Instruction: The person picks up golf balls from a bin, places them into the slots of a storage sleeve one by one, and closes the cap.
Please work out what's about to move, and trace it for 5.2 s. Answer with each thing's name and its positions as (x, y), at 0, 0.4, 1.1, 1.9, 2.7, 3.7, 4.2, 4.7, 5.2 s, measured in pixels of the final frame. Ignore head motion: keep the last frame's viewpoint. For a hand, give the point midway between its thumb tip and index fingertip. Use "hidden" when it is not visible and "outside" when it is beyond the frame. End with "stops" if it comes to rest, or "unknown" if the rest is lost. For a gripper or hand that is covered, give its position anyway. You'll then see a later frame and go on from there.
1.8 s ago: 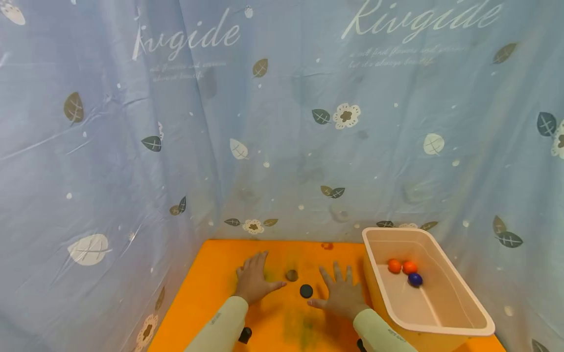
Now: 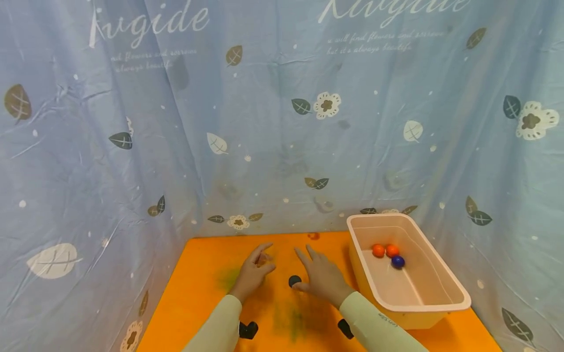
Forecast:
clear plastic golf ball sleeve: (264, 261) (270, 277) (271, 284) (269, 289) (270, 293) (268, 296) (269, 299) stops
orange golf ball: (378, 250) (378, 250) (378, 250) (378, 250) (378, 250) (372, 221) (369, 206) (353, 189) (340, 186)
left hand: (277, 254) (285, 270) (284, 278) (280, 285) (281, 291) (281, 294) (281, 297) stops
right hand: (295, 269) (300, 236) (354, 180) (369, 222) (368, 242) unknown

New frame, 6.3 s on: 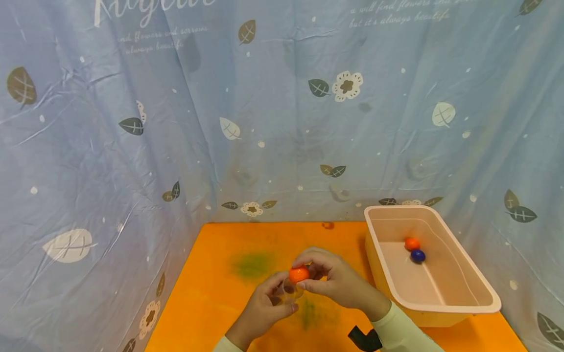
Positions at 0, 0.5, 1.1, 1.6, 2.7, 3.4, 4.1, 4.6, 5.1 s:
orange golf ball: (299, 276) (298, 281) (280, 298) (277, 299) (275, 298) stops
blue golf ball: (418, 256) (418, 256) (418, 256) (418, 256) (418, 256) (418, 256) (418, 256) (411, 249) (404, 243)
right hand: (298, 276) (296, 284) (314, 253) (347, 200) (391, 190) (403, 214) (406, 249) unknown

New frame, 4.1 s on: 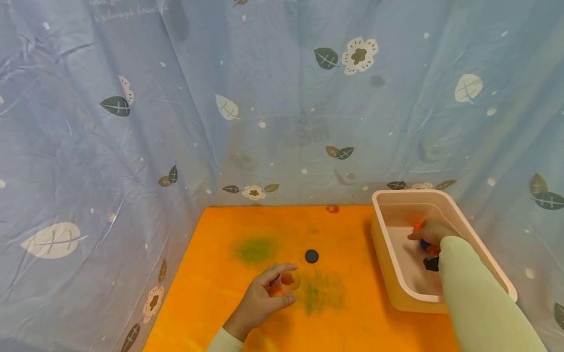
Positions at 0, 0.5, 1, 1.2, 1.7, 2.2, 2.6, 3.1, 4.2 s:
blue golf ball: (425, 243) (420, 238) (416, 232) (414, 230) (412, 206) (401, 188) (393, 183) (376, 191) (311, 262)

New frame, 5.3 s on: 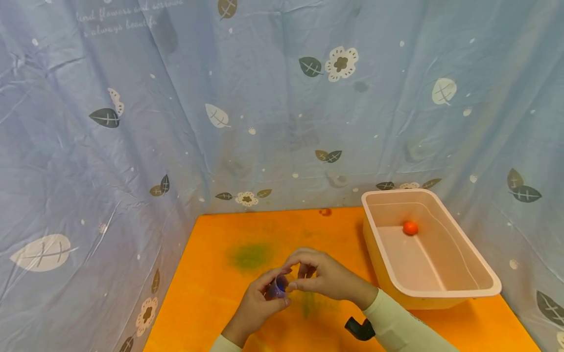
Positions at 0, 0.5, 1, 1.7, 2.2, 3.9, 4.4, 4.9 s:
clear plastic golf ball sleeve: (279, 287) (280, 288) (280, 289) (276, 291) (274, 290) (268, 293) stops
blue golf ball: (277, 288) (277, 290) (276, 292) (272, 294) (270, 292) (264, 296) stops
orange golf ball: (410, 228) (410, 228) (410, 228) (410, 228) (410, 228) hidden (398, 225) (400, 202)
left hand: (292, 286) (293, 288) (293, 288) (289, 290) (287, 289) (280, 291) (281, 291) (284, 294)
right hand: (289, 280) (299, 262) (336, 207) (386, 184) (398, 188) unknown

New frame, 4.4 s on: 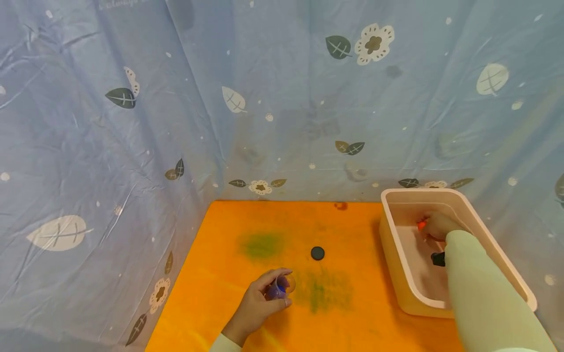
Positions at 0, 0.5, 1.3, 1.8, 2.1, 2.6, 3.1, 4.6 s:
orange golf ball: (423, 227) (428, 203) (392, 182) (353, 209) (331, 234) (306, 272) (301, 281) (283, 290)
right hand: (425, 232) (425, 203) (389, 180) (349, 208) (330, 236) (303, 275) (297, 286) (318, 234)

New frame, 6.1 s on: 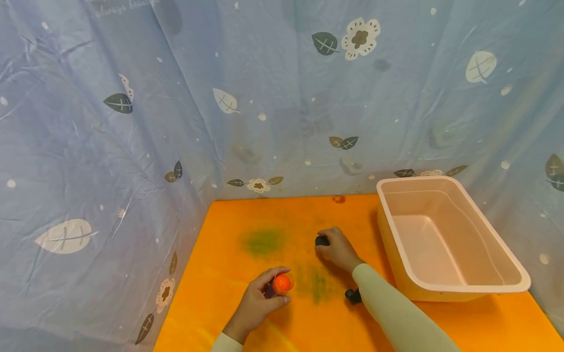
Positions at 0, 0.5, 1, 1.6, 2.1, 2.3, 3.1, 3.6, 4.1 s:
clear plastic golf ball sleeve: (278, 286) (281, 287) (282, 285) (280, 284) (285, 285) (285, 285) (293, 278) (303, 262) (314, 270)
black round cap: (322, 242) (322, 240) (304, 249) (286, 279) (292, 281) (295, 282) (303, 275) (302, 258) (313, 260)
blue golf ball: (270, 289) (274, 290) (275, 288) (274, 287) (280, 289) (280, 289) (288, 281) hidden hidden
orange golf ball: (282, 284) (285, 284) (286, 282) (284, 282) (289, 283) (290, 283) (297, 276) hidden hidden
left hand: (292, 285) (295, 284) (296, 283) (297, 284) (297, 289) (298, 288) (307, 276) (315, 261) (323, 265)
right hand: (318, 242) (320, 240) (306, 250) (288, 281) (291, 283) (293, 283) (300, 277) (317, 257) (329, 255)

